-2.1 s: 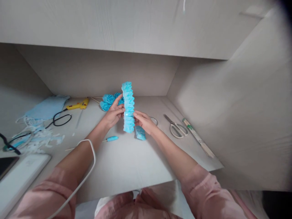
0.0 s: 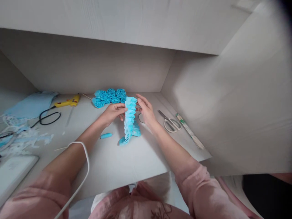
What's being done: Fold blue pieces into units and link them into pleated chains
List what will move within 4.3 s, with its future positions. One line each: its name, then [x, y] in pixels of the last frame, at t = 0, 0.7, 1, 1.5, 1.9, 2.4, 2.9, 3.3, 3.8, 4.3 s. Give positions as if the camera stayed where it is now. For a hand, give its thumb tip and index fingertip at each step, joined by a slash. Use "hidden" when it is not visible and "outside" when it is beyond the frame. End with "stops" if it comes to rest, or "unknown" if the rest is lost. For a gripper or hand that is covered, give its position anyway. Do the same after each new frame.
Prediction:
long blue pleated chain: [130, 120] [130, 122] [129, 123] [130, 122] [130, 122] [121, 114] [117, 113] [121, 115] stops
left hand: [130, 110]/[129, 111] [124, 104]/[124, 106] [124, 103]/[124, 107] [126, 106]/[126, 103] [127, 106]/[128, 109] [117, 95]/[116, 99] [114, 92]/[113, 96] [117, 96]/[116, 98] [116, 93]/[118, 99] [118, 97]/[118, 102]
right hand: [138, 99]/[135, 95] [137, 101]/[134, 97] [133, 104]/[132, 98] [134, 102]/[132, 99] [135, 103]/[134, 98] [137, 96]/[134, 92] [127, 87]/[122, 83] [127, 93]/[124, 84] [125, 97]/[122, 88] [125, 100]/[122, 89]

